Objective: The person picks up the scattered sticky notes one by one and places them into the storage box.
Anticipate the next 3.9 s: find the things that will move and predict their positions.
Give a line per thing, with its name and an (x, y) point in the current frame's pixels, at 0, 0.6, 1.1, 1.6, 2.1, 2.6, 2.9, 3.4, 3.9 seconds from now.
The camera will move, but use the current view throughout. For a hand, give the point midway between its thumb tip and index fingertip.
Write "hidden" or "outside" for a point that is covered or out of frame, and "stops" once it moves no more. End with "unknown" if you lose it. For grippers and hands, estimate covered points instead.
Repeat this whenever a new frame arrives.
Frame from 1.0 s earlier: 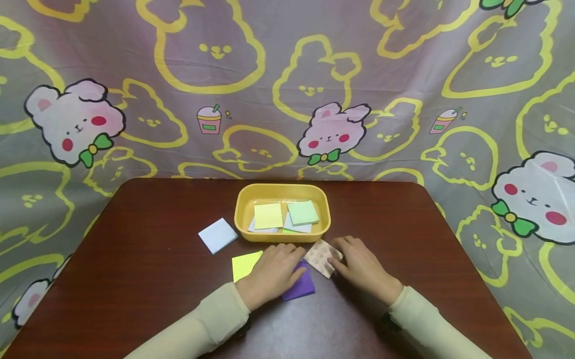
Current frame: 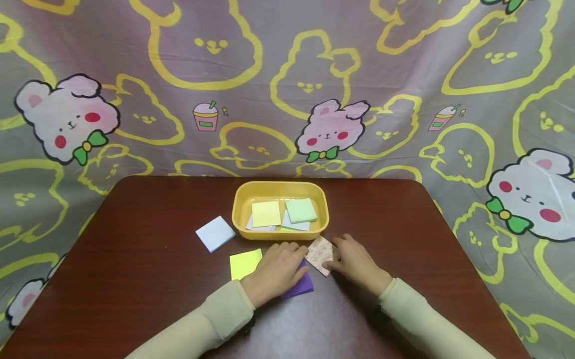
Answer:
beige patterned sticky note pad: (321, 254) (322, 254) (323, 253) (331, 252) (336, 250) (339, 247) (339, 245) (338, 241) (335, 236)
right hand: (328, 255) (329, 255) (332, 249) (340, 249) (346, 247) (348, 244) (349, 241) (348, 237) (345, 233)

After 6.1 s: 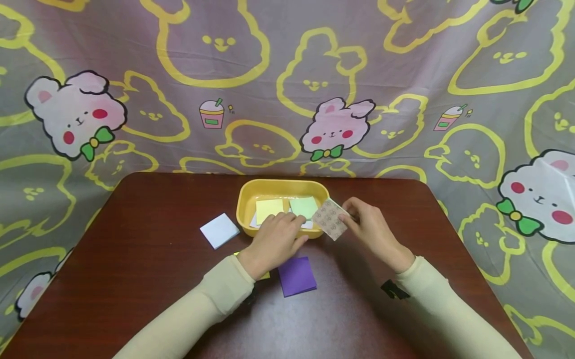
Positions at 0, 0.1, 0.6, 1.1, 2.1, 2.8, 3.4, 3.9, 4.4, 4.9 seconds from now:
beige patterned sticky note pad: (331, 218) (330, 217) (325, 213) (325, 211) (318, 206) (312, 203) (309, 207) (308, 210) (305, 212) (303, 213)
left hand: (306, 230) (305, 230) (300, 229) (297, 226) (292, 216) (288, 212) (286, 210) (283, 210) stops
right hand: (342, 216) (341, 215) (336, 210) (335, 207) (328, 201) (321, 199) (317, 201) (314, 204) stops

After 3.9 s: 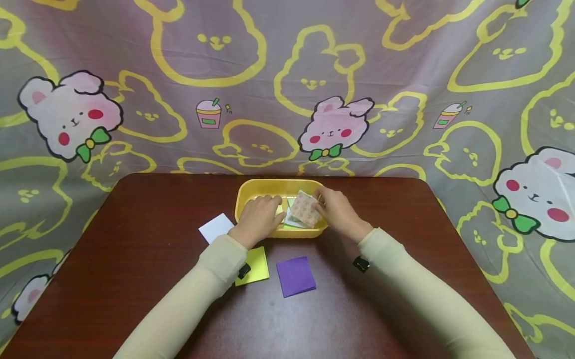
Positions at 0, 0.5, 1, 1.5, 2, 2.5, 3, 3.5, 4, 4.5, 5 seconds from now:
right hand: (313, 203) (312, 205) (310, 207) (310, 207) (307, 210) (303, 210) (304, 204) (307, 208) (305, 212) (302, 217) (297, 224)

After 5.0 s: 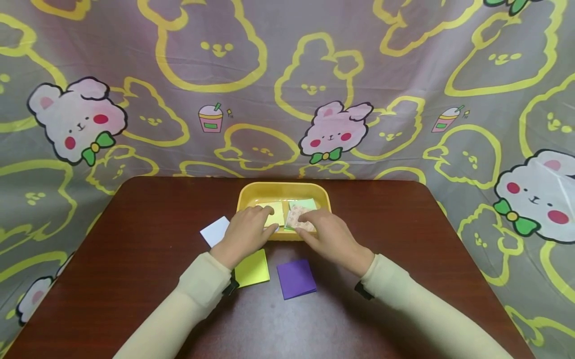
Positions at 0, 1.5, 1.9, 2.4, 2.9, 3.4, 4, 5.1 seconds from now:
left hand: (275, 220) (253, 223) (244, 221) (231, 223) (221, 222) (215, 228) (214, 232) (210, 225)
right hand: (297, 227) (281, 247) (276, 252) (263, 259) (257, 263) (251, 265) (247, 263) (246, 259)

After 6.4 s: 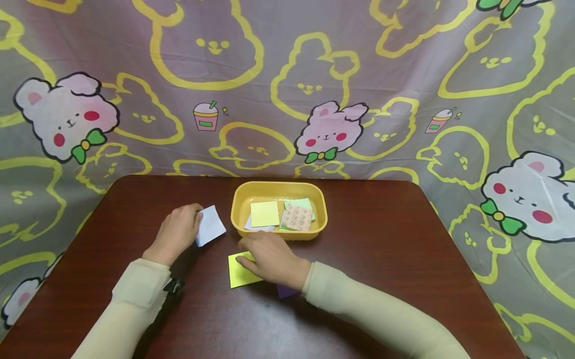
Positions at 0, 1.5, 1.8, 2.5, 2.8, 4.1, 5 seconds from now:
pale blue sticky note pad: (208, 225) (208, 209) (207, 204) (212, 200) (218, 197) (249, 204) (258, 207)
left hand: (200, 212) (200, 195) (197, 191) (201, 187) (207, 184) (243, 193) (253, 196)
right hand: (238, 255) (235, 247) (235, 245) (240, 240) (243, 237) (265, 229) (271, 225)

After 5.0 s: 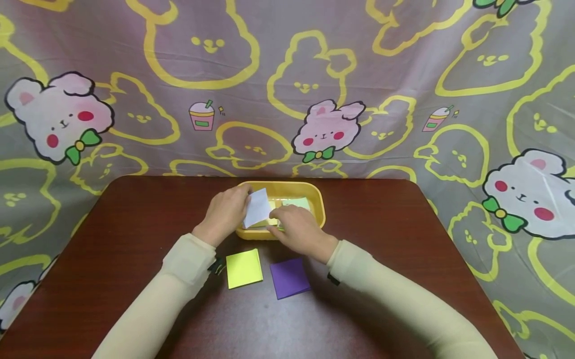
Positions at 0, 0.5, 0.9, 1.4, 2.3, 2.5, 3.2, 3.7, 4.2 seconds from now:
pale blue sticky note pad: (255, 207) (259, 211) (263, 215) (265, 217) stops
left hand: (251, 196) (254, 201) (259, 203) (261, 205) (258, 214) (260, 214) (262, 212) (263, 208) (265, 207)
right hand: (269, 225) (273, 224) (274, 225) (276, 221) (279, 220) stops

